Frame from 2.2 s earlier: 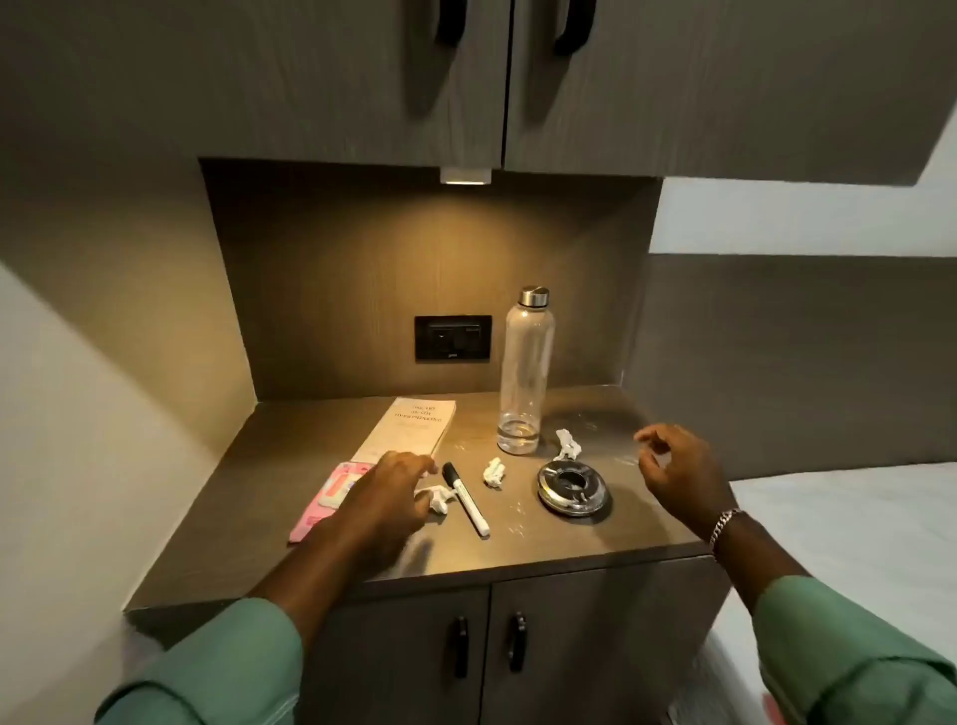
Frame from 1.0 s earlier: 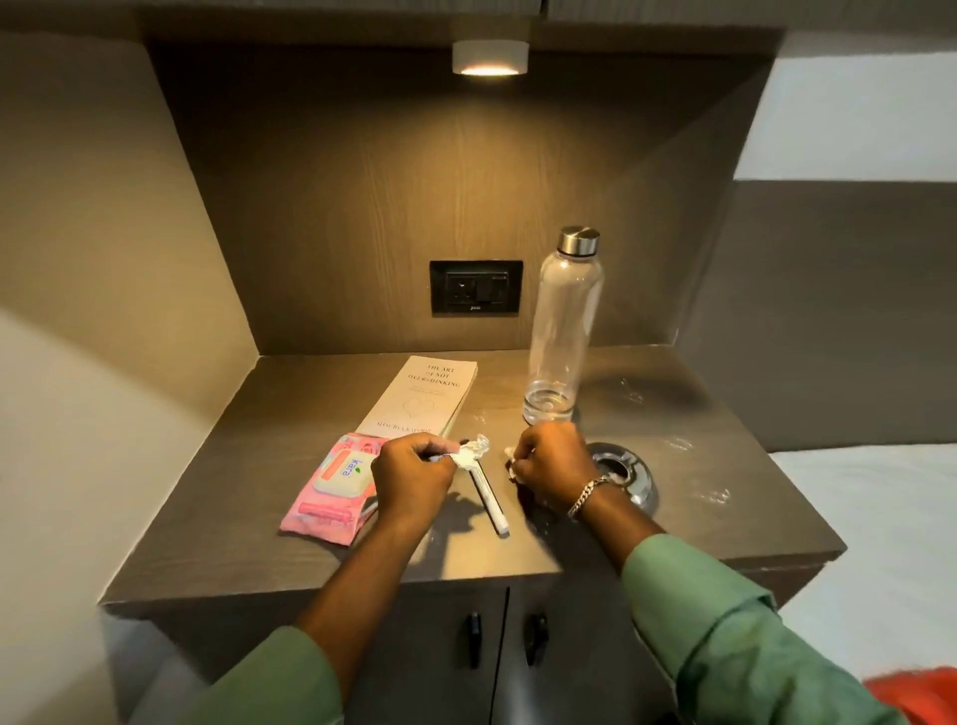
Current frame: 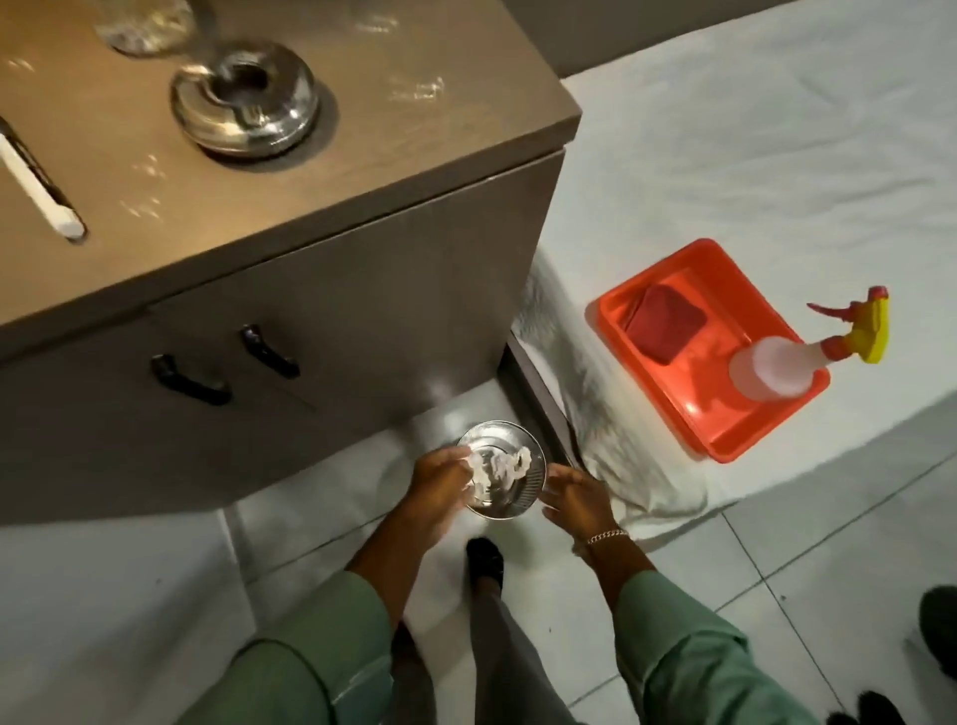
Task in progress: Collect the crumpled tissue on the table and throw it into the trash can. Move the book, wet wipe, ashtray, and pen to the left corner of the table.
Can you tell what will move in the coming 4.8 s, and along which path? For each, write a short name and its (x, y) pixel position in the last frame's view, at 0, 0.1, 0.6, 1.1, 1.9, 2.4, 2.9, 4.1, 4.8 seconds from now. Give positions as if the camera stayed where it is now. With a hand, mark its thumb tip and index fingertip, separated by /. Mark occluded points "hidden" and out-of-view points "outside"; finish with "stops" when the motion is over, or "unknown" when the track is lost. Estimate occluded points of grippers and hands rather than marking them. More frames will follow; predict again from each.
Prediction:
round steel ashtray: (244, 99) (244, 99) (244, 99) (244, 99) (244, 99) (244, 99) (244, 99) (282, 117) outside
left hand: (474, 473)/(476, 455) (452, 458)/(455, 438) outside outside outside outside outside (189, 63)/(166, 63) outside
right hand: (553, 482)/(539, 472) (553, 474)/(538, 463) (106, 278)/(83, 266) outside outside outside outside (295, 77)/(296, 96) outside

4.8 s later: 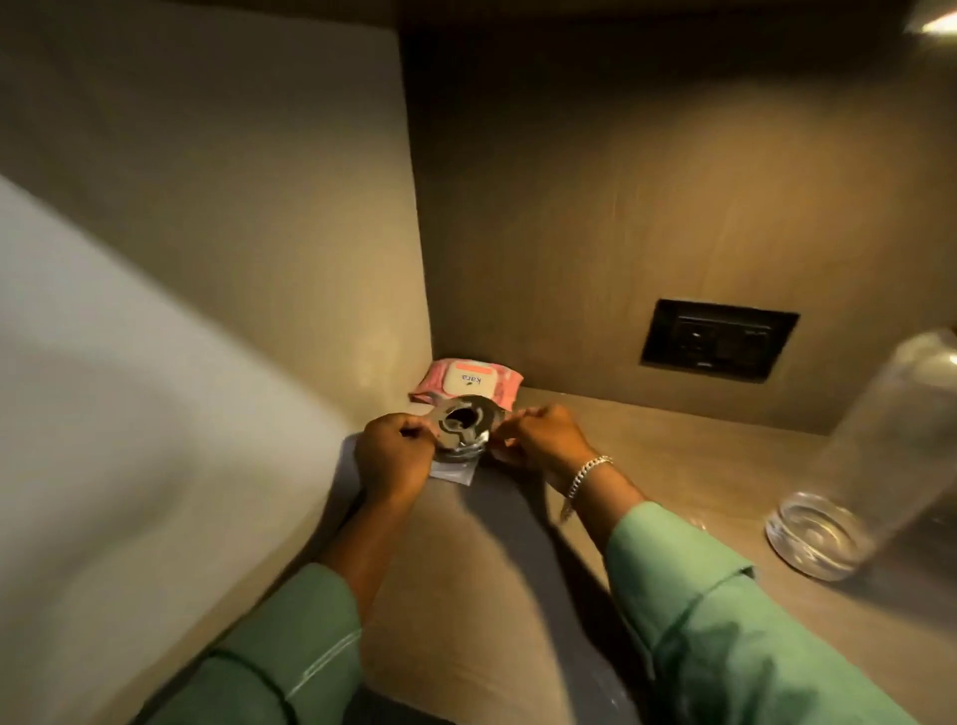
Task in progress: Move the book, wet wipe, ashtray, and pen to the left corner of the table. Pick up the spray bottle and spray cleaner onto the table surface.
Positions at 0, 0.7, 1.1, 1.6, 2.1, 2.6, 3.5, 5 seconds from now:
round steel ashtray: (465, 425) (426, 429) stops
white marker pen with black cap: (719, 644) (714, 646) (654, 591) (492, 450) (505, 456) stops
clear water bottle with steel cap: (875, 456) (875, 456) (875, 456) (875, 456) (875, 456) (813, 392) (550, 319) hidden
left hand: (433, 434)/(440, 431) (662, 566)/(658, 567) (643, 509)/(643, 517) (471, 404)/(479, 404) (750, 411)/(743, 380) (852, 442)/(820, 360) (543, 378)/(548, 367) outside
right hand: (496, 440)/(498, 434) (726, 661)/(748, 671) (649, 623)/(676, 622) (485, 457)/(498, 451) (787, 522)/(800, 511) (753, 452)/(813, 412) (590, 412)/(620, 387) unknown

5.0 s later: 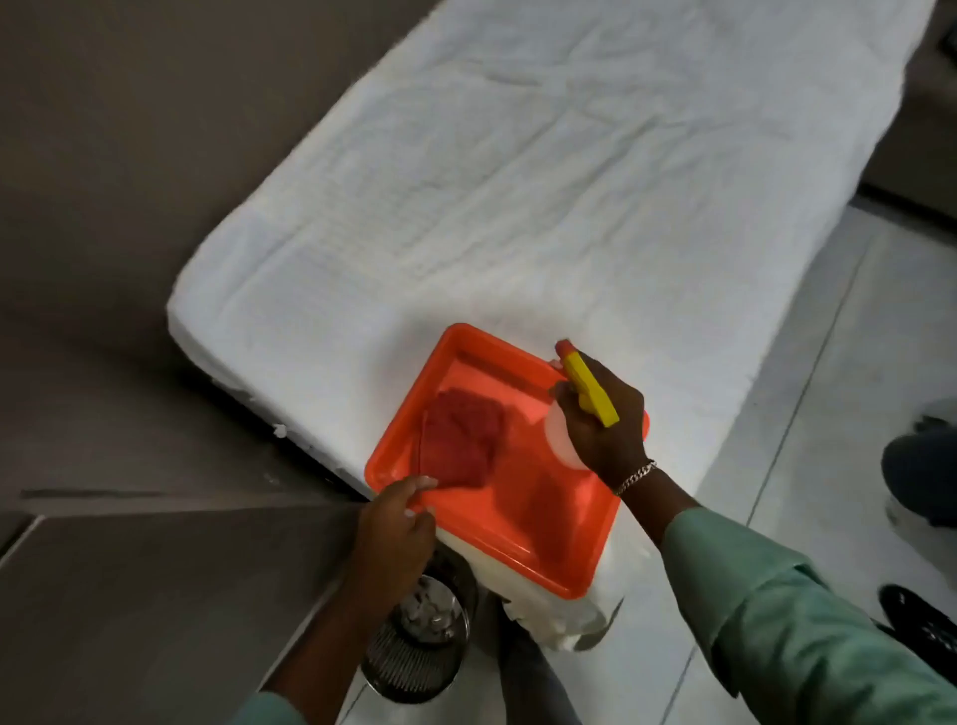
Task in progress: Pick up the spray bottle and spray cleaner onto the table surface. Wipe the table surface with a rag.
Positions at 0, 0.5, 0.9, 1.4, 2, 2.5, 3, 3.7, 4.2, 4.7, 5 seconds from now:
spray bottle with yellow trigger head: (577, 419) outside outside outside (527, 572) (595, 437) stops
red rag: (461, 438) (461, 438) (461, 438) (461, 438) (461, 438) (464, 433) (460, 437) outside outside outside outside
left hand: (427, 511)/(441, 484) outside outside outside outside/(136, 701) (450, 465)/(424, 435) (462, 440)/(453, 423) outside outside outside outside
right hand: (565, 382)/(567, 341) outside outside outside (504, 531)/(500, 483) (588, 404)/(597, 376) (532, 546)/(552, 521) unknown

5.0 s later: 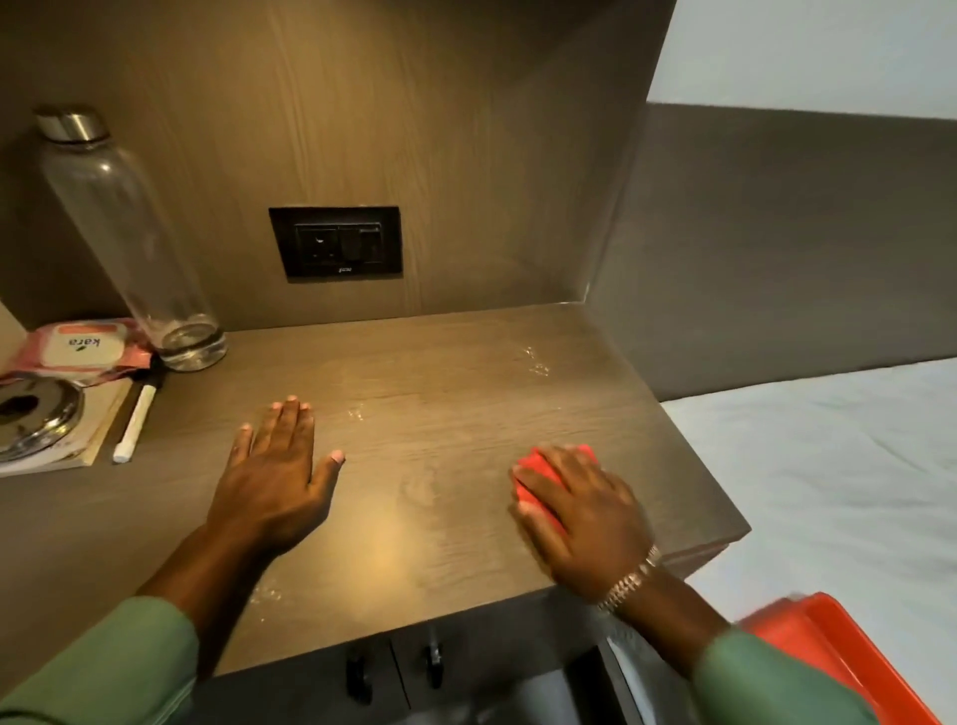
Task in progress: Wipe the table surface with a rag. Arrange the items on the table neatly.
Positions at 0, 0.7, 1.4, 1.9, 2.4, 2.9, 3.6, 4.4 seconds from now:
red rag: (550, 481) (587, 383) (453, 367) (507, 439) (399, 518) (271, 599) (789, 670) (869, 661)
left hand: (335, 450)/(304, 402) (339, 422)/(310, 378) (289, 444)/(283, 394) (186, 508)/(185, 446) (90, 560)/(108, 483) (91, 576)/(134, 513) (782, 647)/(813, 636) (843, 608)/(867, 595)
right hand: (532, 504)/(527, 472) (580, 368)/(573, 369) (437, 360)/(441, 356) (484, 421)/(497, 410) (369, 527)/(385, 486) (231, 603)/(241, 565) (803, 697)/(811, 670) (862, 664)/(875, 643)

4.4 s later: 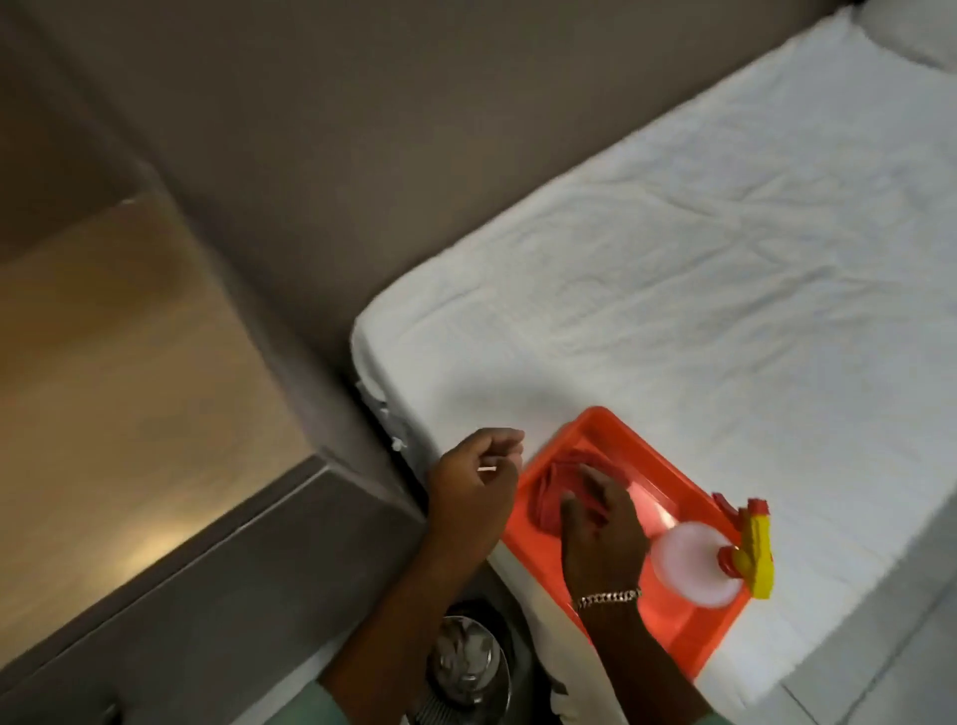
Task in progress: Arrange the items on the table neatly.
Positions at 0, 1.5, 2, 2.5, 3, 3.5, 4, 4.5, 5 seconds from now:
left hand: (513, 459)/(527, 437) outside outside outside outside outside outside outside outside
right hand: (566, 496)/(577, 468) outside outside outside outside outside outside outside outside

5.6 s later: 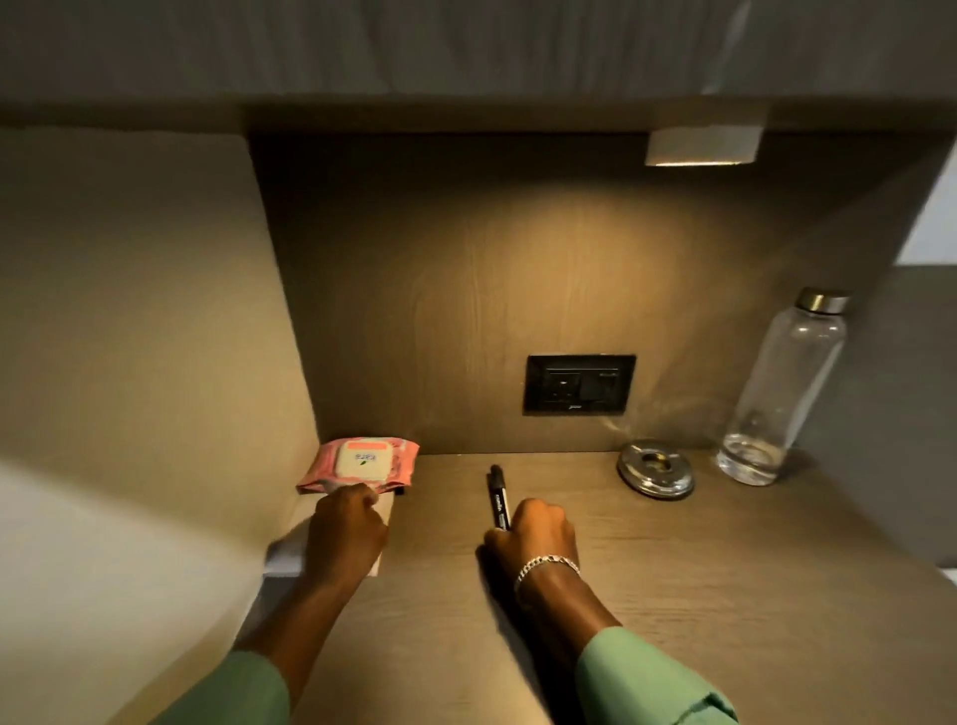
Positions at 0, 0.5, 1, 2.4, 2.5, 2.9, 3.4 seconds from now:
white paperback book: (307, 531) (307, 531) (356, 525) (526, 505) stops
pink wet wipes pack: (360, 463) (360, 463) (360, 463) (390, 477) (393, 479) (381, 497) (397, 485)
white marker pen with black cap: (499, 502) (594, 476) (601, 484) (601, 484) (601, 484) (602, 484) (576, 477)
left hand: (365, 511)/(375, 501) (396, 516)/(403, 504) (335, 518)/(321, 486) (445, 498)/(433, 460) (426, 506)/(432, 471) (385, 551)/(413, 517) (413, 524)/(421, 495)
right hand: (490, 530)/(509, 532) (579, 501)/(597, 503) (405, 553)/(412, 531) (542, 582)/(524, 552) (548, 593)/(536, 572) (594, 513)/(589, 502) (581, 504)/(588, 492)

